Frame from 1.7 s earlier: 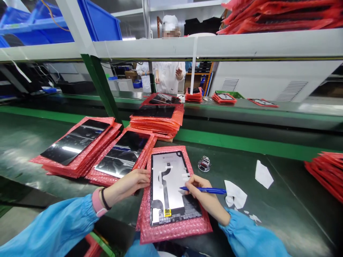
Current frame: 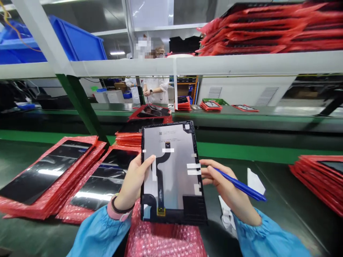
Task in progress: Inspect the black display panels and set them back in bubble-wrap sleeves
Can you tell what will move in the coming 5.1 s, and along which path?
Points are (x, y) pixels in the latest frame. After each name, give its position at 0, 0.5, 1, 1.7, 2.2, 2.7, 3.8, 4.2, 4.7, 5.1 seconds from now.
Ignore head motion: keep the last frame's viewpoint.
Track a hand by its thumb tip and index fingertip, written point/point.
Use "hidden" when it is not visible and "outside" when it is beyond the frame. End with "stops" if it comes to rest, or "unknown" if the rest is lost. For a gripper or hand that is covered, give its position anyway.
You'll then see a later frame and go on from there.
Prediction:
black display panel with silver back: (171, 172) (171, 163) (171, 163) (174, 165) (176, 142) (190, 155) (168, 147) (164, 147) (164, 154) (156, 165)
blue pen: (237, 183) (230, 174) (229, 174) (228, 174) (217, 164) hidden (216, 193) (214, 195) (227, 196) (225, 207)
left hand: (157, 154)/(157, 149) (159, 144)/(158, 137) (158, 146)/(157, 138) (160, 146)/(161, 140) (162, 153)/(167, 148) (186, 189)/(189, 179) (122, 147)/(124, 146) (120, 146)/(121, 146) (122, 142)/(123, 142) (122, 142)/(121, 145)
right hand: (206, 165)/(198, 163) (195, 160)/(192, 158) (195, 159)/(192, 163) (195, 156)/(193, 163) (203, 148)/(193, 146) unknown

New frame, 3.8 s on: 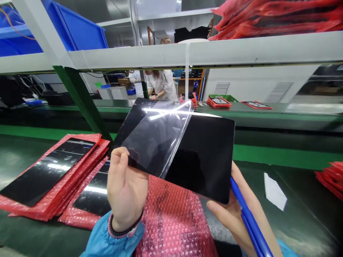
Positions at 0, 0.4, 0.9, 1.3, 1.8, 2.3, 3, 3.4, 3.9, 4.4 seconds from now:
black display panel with silver back: (177, 148) (173, 148) (174, 157) (166, 169) (166, 174) (179, 192) (180, 189) (181, 186) (203, 198) (210, 195)
blue pen: (249, 220) (246, 222) (271, 231) (267, 245) (286, 250) (252, 236) (224, 219) (242, 222) (299, 217) (261, 182)
left hand: (125, 152)/(127, 152) (123, 151)/(124, 151) (125, 145)/(126, 145) (125, 143)/(124, 147) (127, 143)/(126, 146) (139, 156)/(146, 161) (139, 167)/(148, 172) (141, 175)/(149, 182) (167, 197)/(159, 179) (193, 224)/(162, 165)
right hand: (207, 197)/(220, 153) (204, 203)/(215, 159) (212, 200)/(204, 188) (210, 205)/(207, 222) (215, 202)/(210, 238) (197, 203)/(191, 195) (194, 206)/(232, 190) (210, 207)/(226, 203) (251, 190)/(276, 201) (230, 164)/(244, 161)

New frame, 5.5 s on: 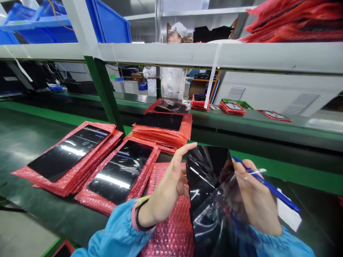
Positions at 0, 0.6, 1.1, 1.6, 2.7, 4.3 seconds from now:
black display panel with silver back: (217, 200) (215, 207) (214, 209) (214, 209) (183, 229) (166, 230)
blue pen: (266, 185) (282, 194) (269, 186) (268, 185) (236, 191) (212, 229)
red bubble-wrap sleeve: (169, 218) (169, 218) (169, 218) (169, 218) (169, 218) (169, 241)
left hand: (176, 157)/(194, 145) (177, 146)/(189, 137) (178, 147)/(190, 138) (180, 146)/(189, 136) (170, 180)/(169, 172) (159, 183)/(157, 174)
right hand: (238, 167)/(246, 166) (244, 172)/(253, 170) (237, 169)/(243, 163) (231, 168)/(240, 162) (222, 182)/(220, 178) (199, 231)/(195, 216)

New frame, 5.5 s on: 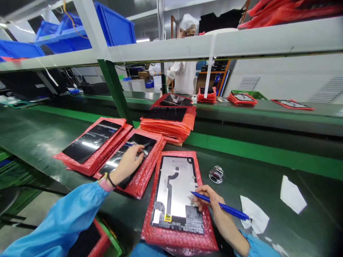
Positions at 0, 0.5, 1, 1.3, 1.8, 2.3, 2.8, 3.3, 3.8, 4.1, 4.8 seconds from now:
black display panel with silver back: (177, 193) (177, 192) (179, 189) (178, 184) (194, 158) (196, 144) (195, 144) (197, 145) (197, 144) (196, 140) (212, 144)
blue pen: (221, 206) (210, 204) (215, 197) (243, 208) (293, 202) (278, 204) (254, 188) (286, 194) (285, 196) (274, 181) (269, 174)
left hand: (144, 155)/(145, 149) (159, 182)/(158, 174) (172, 181)/(169, 174) (173, 175)/(173, 165) (179, 142)/(178, 133) (178, 133)/(174, 120) (180, 134)/(178, 123) (180, 134)/(180, 123) (179, 135)/(178, 123) (180, 136)/(181, 131) (200, 169)/(217, 162)
right hand: (208, 189)/(196, 194) (189, 197)/(199, 209) (193, 186)/(197, 197) (211, 180)/(206, 190) (240, 163)/(223, 160) (222, 173)/(217, 157) (211, 169)/(214, 159) (227, 155)/(227, 170) (230, 152)/(228, 171) (230, 147)/(223, 149) (250, 156)/(224, 141)

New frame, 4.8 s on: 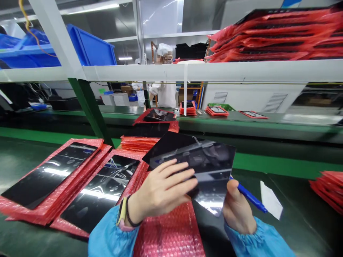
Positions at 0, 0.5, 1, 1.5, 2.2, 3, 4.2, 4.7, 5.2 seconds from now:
black display panel with silver back: (194, 166) (202, 163) (187, 160) (172, 153) (163, 171) (172, 187) (181, 193) (194, 204) (201, 198)
blue pen: (248, 194) (256, 211) (252, 212) (225, 225) (255, 228) (246, 221) (246, 230) (274, 235) (257, 199)
left hand: (185, 195)/(201, 187) (167, 167)/(168, 170) (146, 150)/(147, 151) (135, 147)/(135, 147) (126, 149)/(125, 152) (138, 155)/(144, 162) (154, 175)/(162, 184) (166, 190)/(177, 191) (180, 208)/(146, 166)
right hand: (229, 177)/(206, 159) (234, 189)/(215, 159) (227, 185)/(208, 158) (191, 210)/(192, 166) (204, 204)/(194, 209) (197, 193)/(186, 185) (207, 212)/(237, 206) (239, 199)/(254, 210) (229, 173)/(241, 171)

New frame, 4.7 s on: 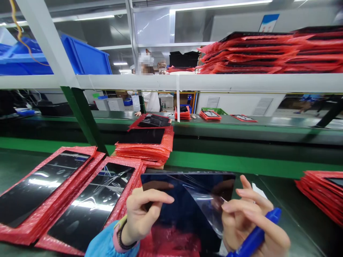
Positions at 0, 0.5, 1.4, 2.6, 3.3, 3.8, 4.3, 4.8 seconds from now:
black display panel with silver back: (186, 211) (193, 204) (191, 208) (185, 210) (190, 206) (172, 226) (162, 238) (159, 236)
blue pen: (256, 236) (243, 202) (244, 192) (239, 205) (246, 201) (228, 199) (214, 195) outside
left hand: (160, 198)/(171, 199) (173, 215)/(139, 175) (155, 185)/(160, 158) (134, 207)/(147, 170) (156, 231)/(164, 177) unknown
right hand: (227, 204)/(239, 213) (219, 178)/(229, 175) (214, 172)/(222, 166) (217, 184)/(230, 181) (219, 184)/(244, 183) (206, 180)/(207, 175) (199, 186)/(198, 183) (188, 243)/(182, 234)

